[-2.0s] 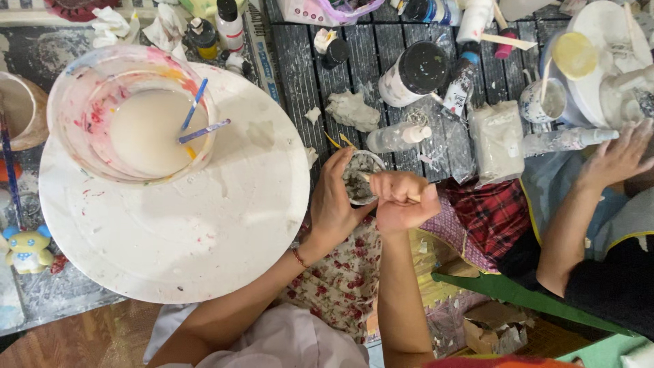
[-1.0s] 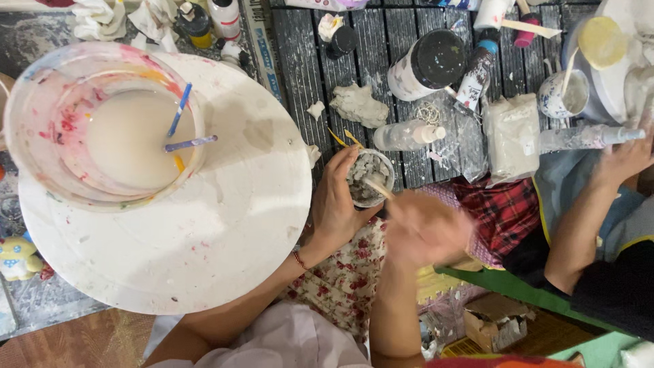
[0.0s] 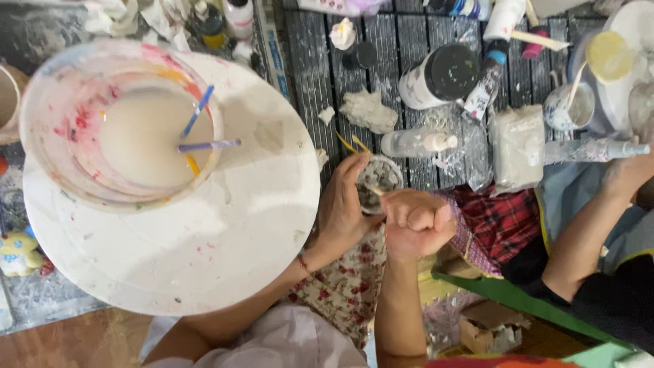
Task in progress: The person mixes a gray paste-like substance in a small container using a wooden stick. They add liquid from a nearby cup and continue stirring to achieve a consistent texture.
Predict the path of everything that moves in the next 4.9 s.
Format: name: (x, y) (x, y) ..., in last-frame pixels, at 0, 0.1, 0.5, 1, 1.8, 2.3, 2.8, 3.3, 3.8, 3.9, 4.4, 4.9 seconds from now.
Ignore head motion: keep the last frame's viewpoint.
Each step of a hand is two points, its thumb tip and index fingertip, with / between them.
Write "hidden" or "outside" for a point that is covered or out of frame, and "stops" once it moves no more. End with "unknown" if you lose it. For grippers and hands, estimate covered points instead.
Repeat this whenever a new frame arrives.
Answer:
wooden stirring stick: (378, 191) (385, 195) (387, 199) (386, 193) (380, 198) (413, 200) (374, 187) (383, 185) (378, 191) (378, 192) (401, 196) (414, 203)
left hand: (392, 211)/(363, 160) (391, 210)/(363, 159) (388, 211)/(362, 160) (389, 208)/(358, 158) (385, 212)/(359, 158) (387, 208)/(359, 155) (377, 201)/(359, 155) (387, 207)/(360, 158) (388, 213)/(360, 163) (391, 214)/(359, 162) stops
right hand: (456, 209)/(426, 230) (485, 233)/(445, 250) (445, 240)/(441, 254) (461, 218)/(426, 239) (422, 238)/(414, 245) (509, 244)/(453, 247) (459, 209)/(418, 229) (451, 201)/(423, 228) (430, 196)/(419, 218) (440, 214)/(428, 231) (463, 235)/(436, 251) (537, 285)/(478, 272)

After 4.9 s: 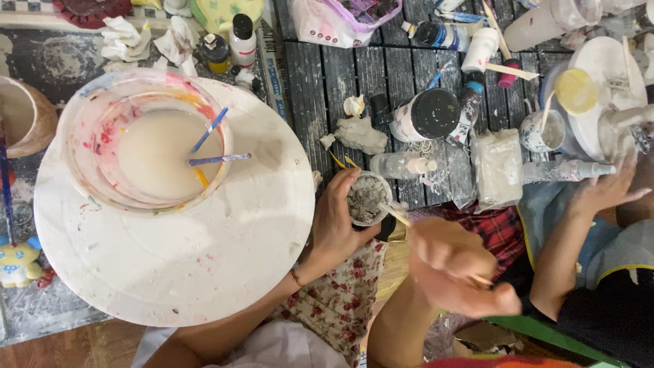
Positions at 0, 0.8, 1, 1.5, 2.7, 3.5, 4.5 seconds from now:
wooden stirring stick: (400, 216) (397, 212) (368, 205) (387, 210) (409, 217) (404, 215) (387, 205)
right hand: (509, 289)/(458, 280) (491, 271)/(429, 271) (438, 230)/(405, 247) (477, 231)/(435, 257) (509, 285)/(450, 277) (506, 237)/(467, 237) (470, 247)/(430, 247)

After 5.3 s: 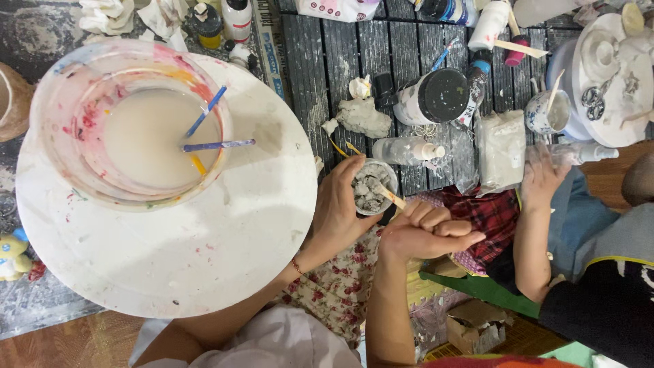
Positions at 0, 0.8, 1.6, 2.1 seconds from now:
wooden stirring stick: (394, 199) (393, 192) (402, 215) (393, 184)
right hand: (480, 238)/(440, 234) (483, 231)/(445, 223) (413, 262)/(419, 241) (401, 209)/(408, 201)

